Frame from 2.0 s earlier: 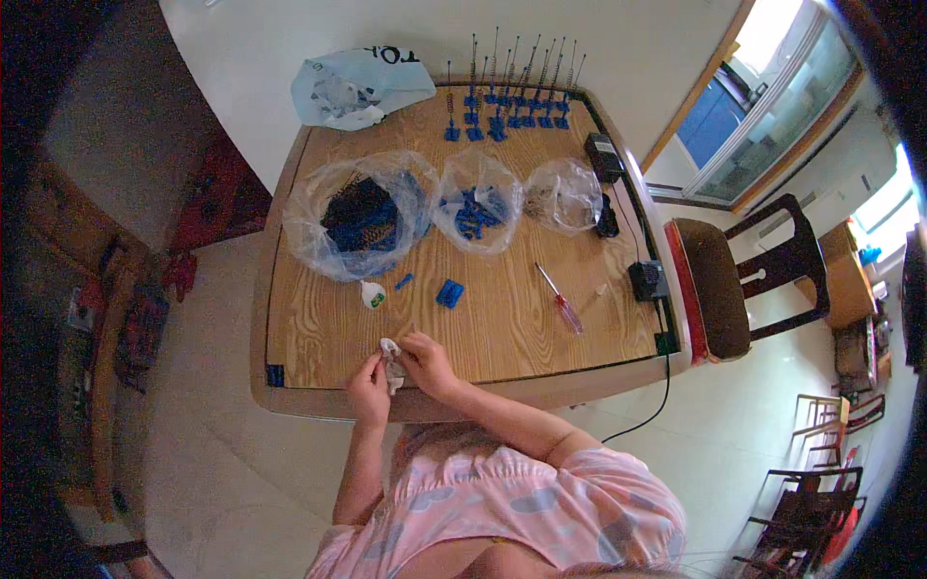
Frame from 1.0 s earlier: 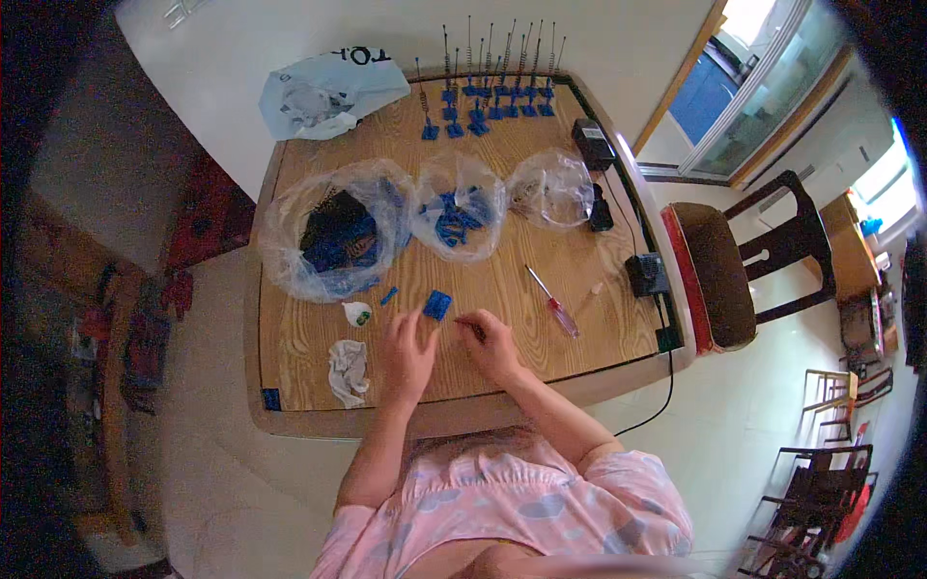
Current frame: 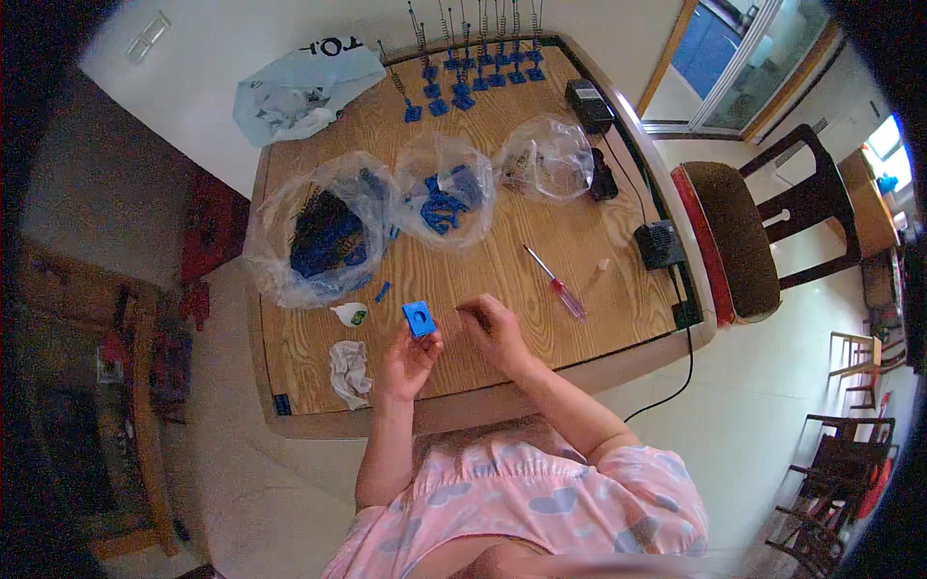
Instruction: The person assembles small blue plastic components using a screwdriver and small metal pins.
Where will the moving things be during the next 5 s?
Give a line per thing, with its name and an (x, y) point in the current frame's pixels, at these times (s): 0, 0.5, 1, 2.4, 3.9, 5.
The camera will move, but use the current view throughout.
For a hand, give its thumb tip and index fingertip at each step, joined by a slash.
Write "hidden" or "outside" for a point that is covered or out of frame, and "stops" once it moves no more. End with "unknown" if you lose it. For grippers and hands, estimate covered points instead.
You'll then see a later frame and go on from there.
blue rectangular plastic base: (419, 318) (430, 331) (434, 337) (442, 318) (438, 319) (433, 323)
left hand: (397, 325)/(421, 314) (430, 339)/(425, 320) (433, 340)/(431, 320) (452, 337)/(432, 310) (444, 333)/(425, 310) (431, 338)/(429, 315)
right hand: (466, 316)/(465, 308) (447, 349)/(440, 314) (446, 355)/(438, 319) (531, 154)/(541, 150) (540, 164)/(544, 160) (484, 330)/(483, 319)

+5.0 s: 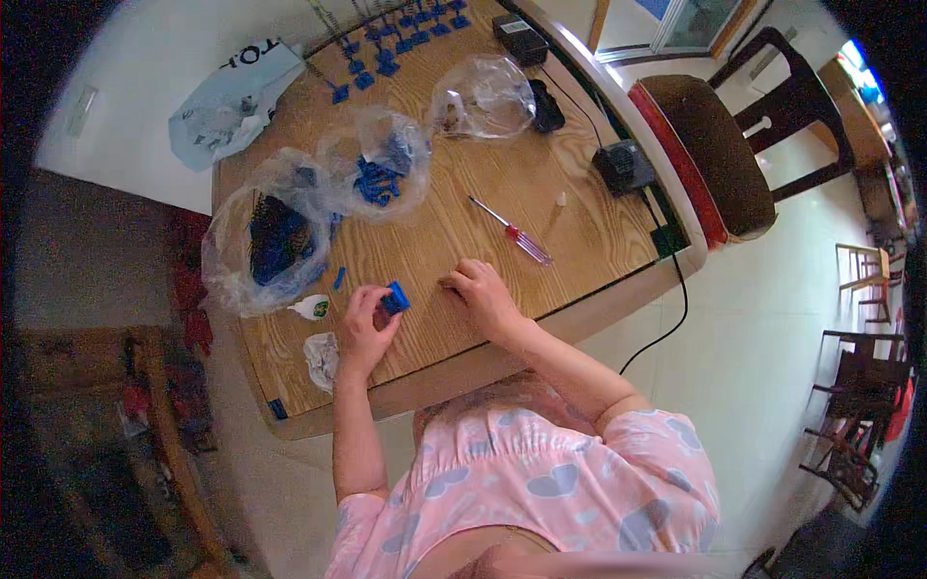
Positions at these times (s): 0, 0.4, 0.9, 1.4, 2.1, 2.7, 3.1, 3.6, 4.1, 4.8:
blue rectangular plastic base: (394, 298) (393, 300) (394, 307) (401, 305) (401, 305) (401, 305) (400, 304) (403, 309) (399, 312) (392, 317)
small blue plastic peg: (339, 278) (339, 278) (339, 278) (333, 275) (377, 303) (383, 307) (384, 308) (389, 309) (391, 312) (377, 316)
thin metal pin: hidden (439, 280) (441, 280) (443, 280) (438, 285) (431, 291) (426, 296) (420, 301) hidden hidden
left hand: (397, 314)/(388, 291) (395, 311)/(385, 283) (398, 321)/(387, 290) (329, 278)/(317, 266) (372, 305)/(366, 299) (386, 308)/(381, 307) (388, 309)/(382, 308) (391, 310)/(386, 309) (392, 315)/(387, 312) (380, 320)/(378, 313)
right hand: (449, 294)/(446, 283) (447, 291)/(442, 277) (442, 291)/(438, 273) (450, 283)/(447, 264) (452, 293)/(444, 280) (424, 305)/(419, 297) (419, 308)/(414, 299) (426, 316)/(420, 296) (412, 317)/(408, 302) (428, 319)/(422, 300)

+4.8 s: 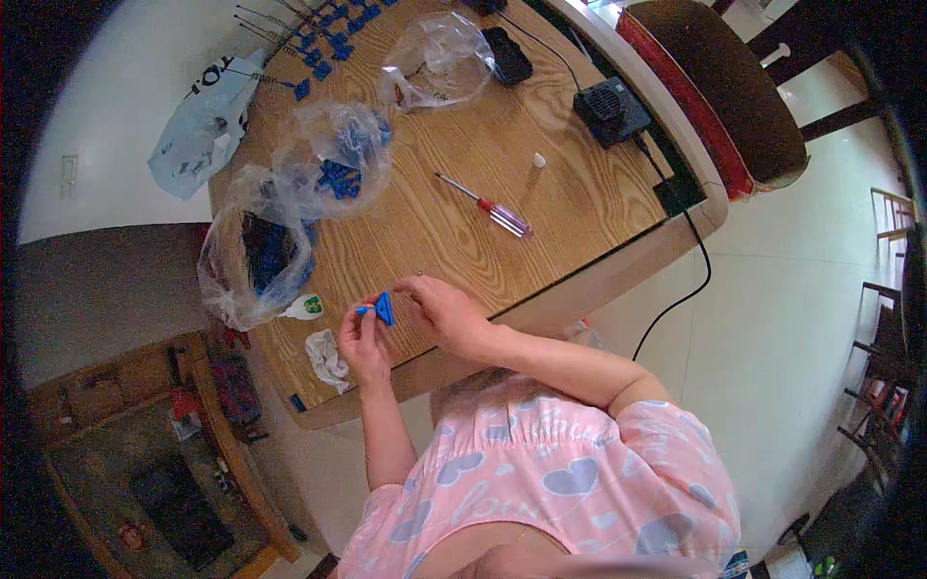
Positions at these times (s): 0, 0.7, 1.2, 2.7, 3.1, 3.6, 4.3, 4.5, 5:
blue rectangular plastic base: (384, 307) (386, 331) (382, 330) hidden (498, 354) (484, 378) (384, 295) stops
small blue plastic peg: (365, 310) (361, 334) (358, 335) (376, 297) (382, 323) (454, 394) (355, 335) (358, 314) (366, 305)
left hand: (371, 311)/(368, 305) (369, 334)/(368, 330) (365, 332)/(363, 327) (383, 294)/(385, 294) (387, 316)/(385, 314) (460, 392)/(454, 384) (367, 327)/(363, 324) (368, 308)/(363, 305) (377, 304)/(373, 302)
right hand: (414, 308)/(405, 290) (399, 356)/(380, 308) (405, 352)/(380, 308) (526, 340)/(528, 321) (507, 359)/(515, 344) (492, 374)/(483, 357) (410, 289)/(393, 278) (415, 296)/(400, 278) (426, 297)/(416, 285)

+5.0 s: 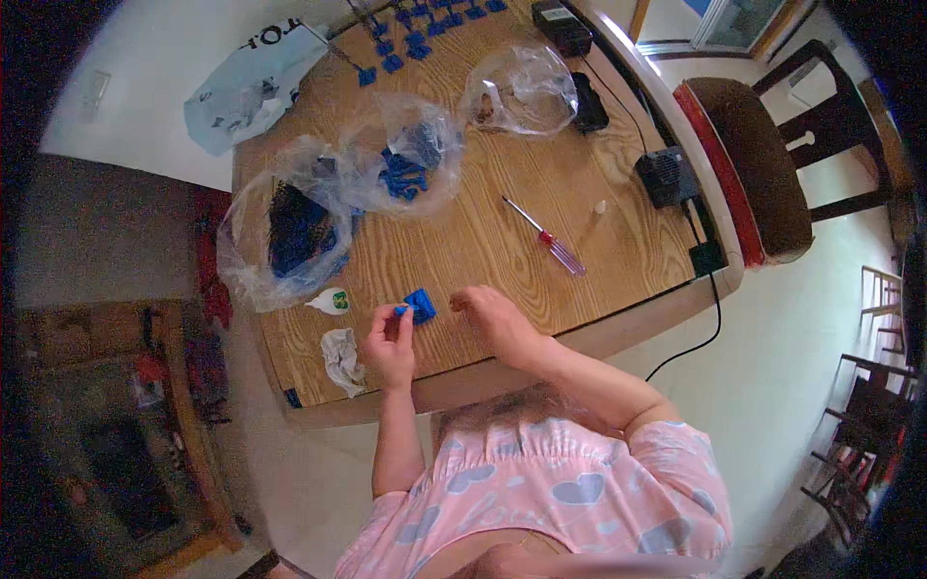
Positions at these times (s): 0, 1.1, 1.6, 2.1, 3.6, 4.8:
blue rectangular plastic base: (420, 305) (423, 335) (423, 337) (427, 332) (377, 309) (408, 291)
small blue plastic peg: (403, 310) (406, 343) (396, 345) (414, 343) (361, 294) (400, 294)
thin metal pin: (455, 311) (444, 344) (432, 341) hidden hidden hidden
left hand: (407, 311)/(403, 308) (411, 345)/(409, 338) (405, 346)/(402, 339) (419, 344)/(415, 335) (387, 310)/(371, 283) (415, 304)/(396, 277)
right hand: (464, 313)/(458, 300) (455, 352)/(449, 336) (442, 356)/(437, 342) (445, 354)/(440, 341) (385, 324)/(382, 300) (387, 283)/(387, 274)

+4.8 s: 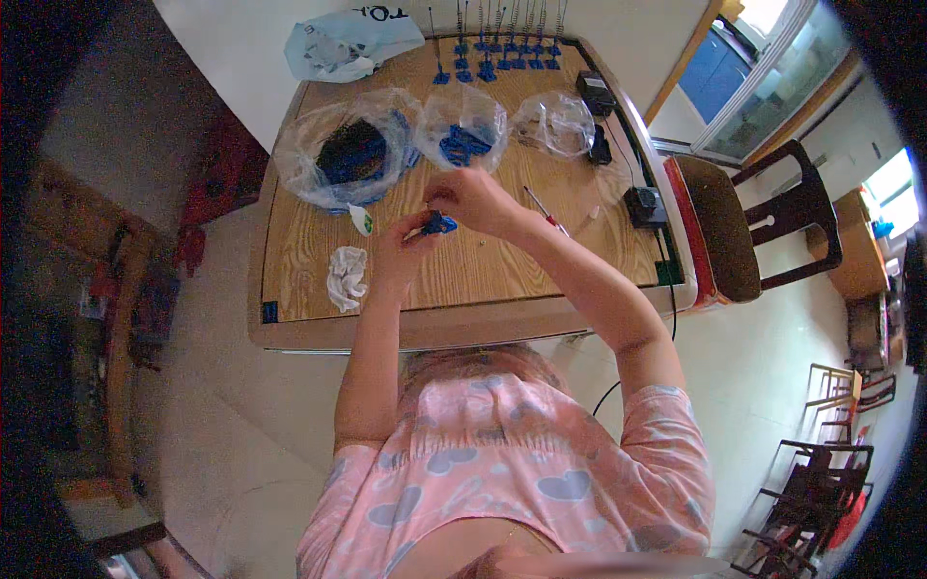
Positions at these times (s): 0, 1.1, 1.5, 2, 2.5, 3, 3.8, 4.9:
blue rectangular plastic base: (440, 223) (435, 236) (438, 233) (435, 239) (431, 245) (427, 245) (400, 250) (416, 249)
small blue plastic peg: (429, 227) hidden hidden hidden hidden hidden (391, 247) hidden
left hand: (440, 237)/(430, 214) (433, 230)/(431, 221) (436, 226)/(435, 220) (432, 225)/(432, 221) (429, 231)/(428, 230) (424, 237)/(421, 233) (382, 247)/(385, 243) (407, 245)/(405, 240)
right hand: (432, 204)/(433, 199) (448, 246)/(451, 234) (449, 239)/(449, 229) (451, 244)/(444, 231) (449, 243)/(442, 235) (432, 255)/(433, 232) (429, 263)/(431, 254) (423, 261)/(428, 255)

